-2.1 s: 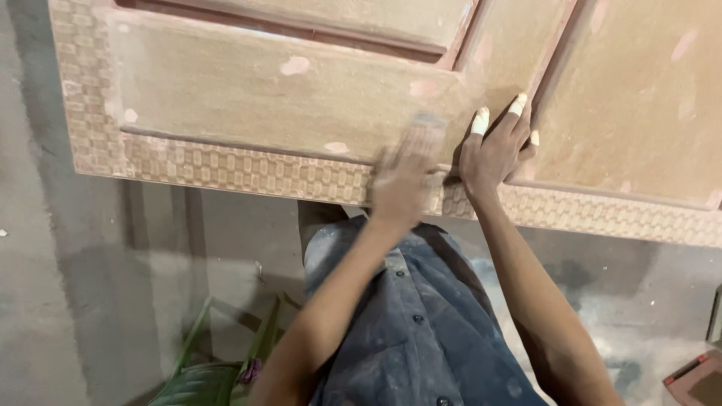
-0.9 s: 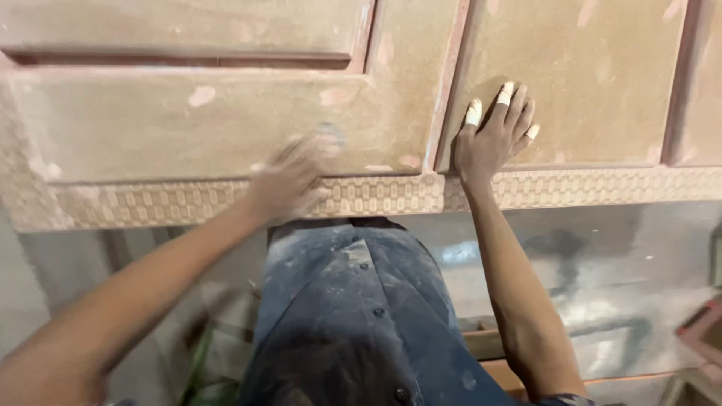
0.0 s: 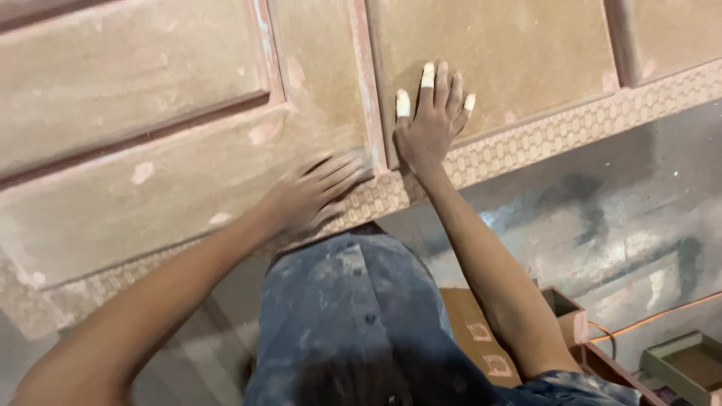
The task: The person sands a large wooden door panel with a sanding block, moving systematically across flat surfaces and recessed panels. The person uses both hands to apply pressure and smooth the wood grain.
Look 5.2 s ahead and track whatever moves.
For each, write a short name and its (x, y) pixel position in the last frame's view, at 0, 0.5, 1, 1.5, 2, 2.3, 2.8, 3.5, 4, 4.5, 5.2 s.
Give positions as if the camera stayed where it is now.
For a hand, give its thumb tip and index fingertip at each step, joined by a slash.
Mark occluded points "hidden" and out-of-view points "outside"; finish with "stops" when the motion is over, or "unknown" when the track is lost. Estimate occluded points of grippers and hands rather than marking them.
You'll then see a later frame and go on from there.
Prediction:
small grey sandpaper piece: (357, 161) (363, 103) (346, 52) (360, 59) (361, 69) (344, 82) (291, 47) (293, 76) (289, 40) (290, 41) (294, 146)
left hand: (346, 210)/(362, 170) (360, 167)/(361, 119) (363, 134)/(356, 90) (368, 131)/(367, 92) (375, 139)/(365, 88) (364, 135)/(346, 82) (337, 108)/(301, 59) (330, 126)/(298, 77) (327, 102)/(296, 54) (338, 94)/(301, 50) (330, 200)/(300, 155)

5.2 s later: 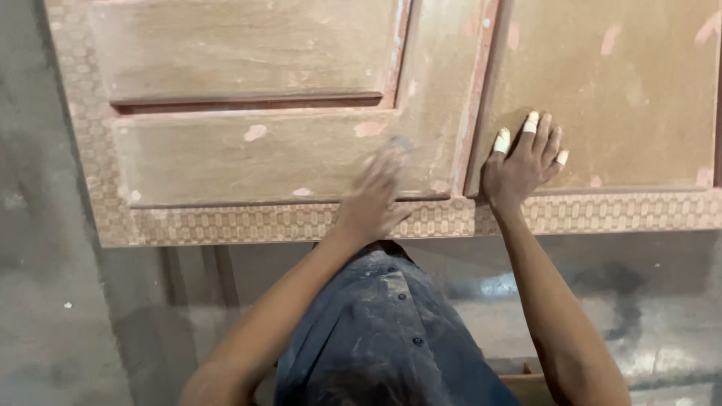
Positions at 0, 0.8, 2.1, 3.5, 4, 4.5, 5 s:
small grey sandpaper piece: (396, 151) (318, 201) (294, 223) (288, 131) (308, 132) (252, 142) (241, 149)
left hand: (411, 209)/(400, 160) (312, 233)/(305, 217) (260, 217)/(274, 202) (199, 168)/(181, 138) (202, 167)/(183, 139) (204, 167)/(185, 139) (208, 164)/(188, 135)
right hand: (504, 132)/(534, 114) (419, 167)/(434, 151) (325, 233)/(322, 235) (276, 174)/(269, 145) (291, 170)/(292, 152) (258, 170)/(259, 150) (252, 173)/(252, 155)

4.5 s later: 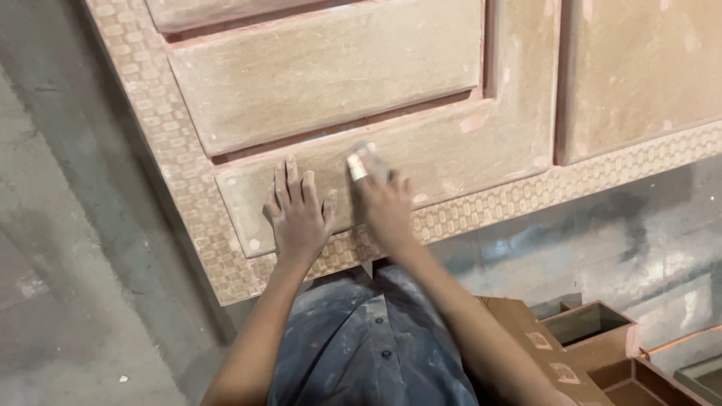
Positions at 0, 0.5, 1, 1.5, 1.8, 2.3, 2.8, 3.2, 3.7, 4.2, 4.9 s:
small grey sandpaper piece: (367, 159) (356, 169) (375, 154) (397, 142) (383, 146) (398, 143) (410, 137) (489, 118) (502, 120) (463, 141) (513, 115)
left hand: (333, 196)/(308, 171) (334, 192)/(310, 166) (335, 192)/(310, 169) (331, 193)/(307, 169) (335, 193)/(309, 170) (333, 195)/(307, 171) (337, 193)/(314, 166) (414, 185)/(415, 149) (432, 177)/(437, 143) stops
right hand: (380, 186)/(375, 166) (375, 189)/(368, 172) (379, 185)/(370, 165) (378, 184)/(371, 164) (376, 182)/(372, 164) (381, 189)/(374, 163) (416, 177)/(414, 154) (472, 154)/(473, 128) (486, 154)/(488, 130) (465, 160)/(462, 147) (481, 141)/(487, 140)

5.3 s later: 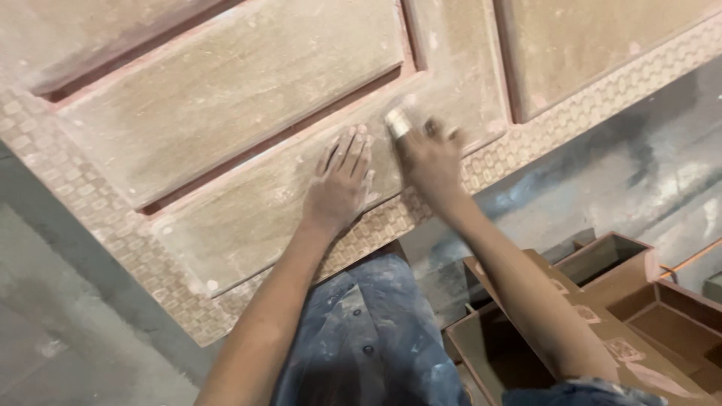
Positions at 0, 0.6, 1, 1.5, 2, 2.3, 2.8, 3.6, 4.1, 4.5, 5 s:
small grey sandpaper piece: (404, 116) (442, 88) (406, 115) (404, 116) (406, 115) (403, 116) (399, 118) (411, 171) (415, 214) (417, 207) (375, 179)
left hand: (372, 177)/(369, 141) (372, 179)/(369, 145) (373, 177)/(370, 141) (373, 178)/(369, 143) (373, 177)/(370, 141) (371, 177)/(368, 140) (372, 176)/(370, 140) (323, 206)/(317, 175) (351, 237)/(341, 206) (323, 268)/(302, 243) (305, 247)/(262, 245)
right hand: (413, 137)/(408, 118) (428, 129)/(426, 109) (415, 133)/(411, 109) (410, 134)/(409, 121) (415, 134)/(412, 120) (413, 133)/(404, 115) (411, 135)/(405, 122) (389, 209)/(394, 195) (411, 247)/(402, 215) (398, 219)/(371, 193) (387, 189)/(352, 177)

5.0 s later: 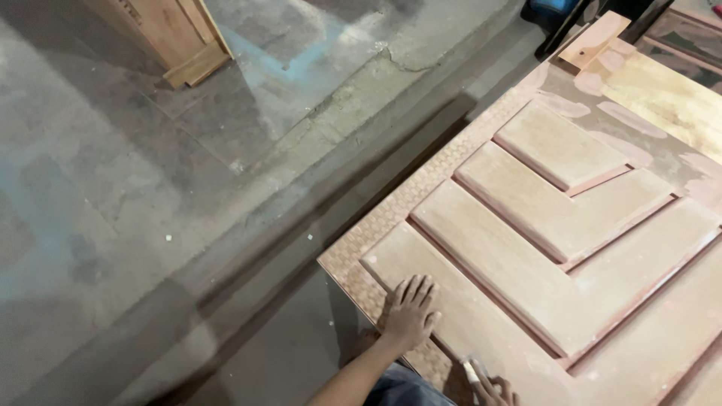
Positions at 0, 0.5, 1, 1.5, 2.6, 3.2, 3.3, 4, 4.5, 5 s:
small grey sandpaper piece: (475, 368) (471, 354) (481, 366) (473, 357) (458, 351) (476, 361) (437, 328) (411, 233) (406, 233) (386, 268)
left hand: (437, 314)/(434, 284) (451, 345)/(446, 314) (451, 344)/(448, 312) (450, 347)/(450, 312) (417, 327)/(439, 296) (380, 278)/(389, 251) (370, 268)/(376, 243) (369, 246)/(369, 227) (366, 244)/(367, 231) (357, 232)/(356, 220)
right hand: (471, 382)/(468, 347) (475, 386)/(469, 358) (478, 393)/(472, 359) (472, 385)/(468, 357) (441, 365)/(461, 353) (443, 361)/(466, 348) (409, 338)/(430, 317) (396, 252)/(402, 234) (388, 253)/(394, 245) (366, 285)/(375, 264)

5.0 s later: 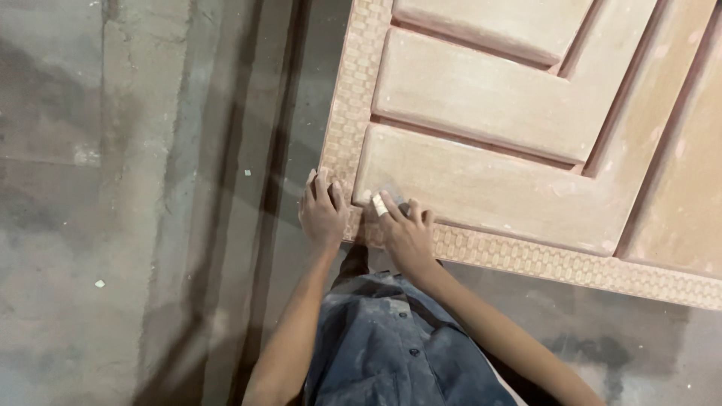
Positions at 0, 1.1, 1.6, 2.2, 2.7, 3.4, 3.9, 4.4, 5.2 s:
small grey sandpaper piece: (390, 200) (377, 196) (382, 195) (381, 197) (391, 203) (383, 194) (385, 194) (509, 236) (594, 254)
left hand: (336, 183)/(324, 169) (337, 183)/(319, 171) (340, 183)/(322, 170) (349, 186)/(317, 170) (349, 187)/(319, 170) (349, 183)/(320, 170) (351, 189)/(324, 167) (462, 244)/(471, 216) (527, 261)/(556, 232)
right hand: (382, 231)/(376, 204) (380, 232)/(370, 202) (375, 238)/(371, 195) (377, 228)/(370, 197) (386, 236)/(376, 204) (385, 230)/(373, 198) (386, 239)/(382, 197) (502, 253)/(512, 232) (582, 261)/(594, 249)

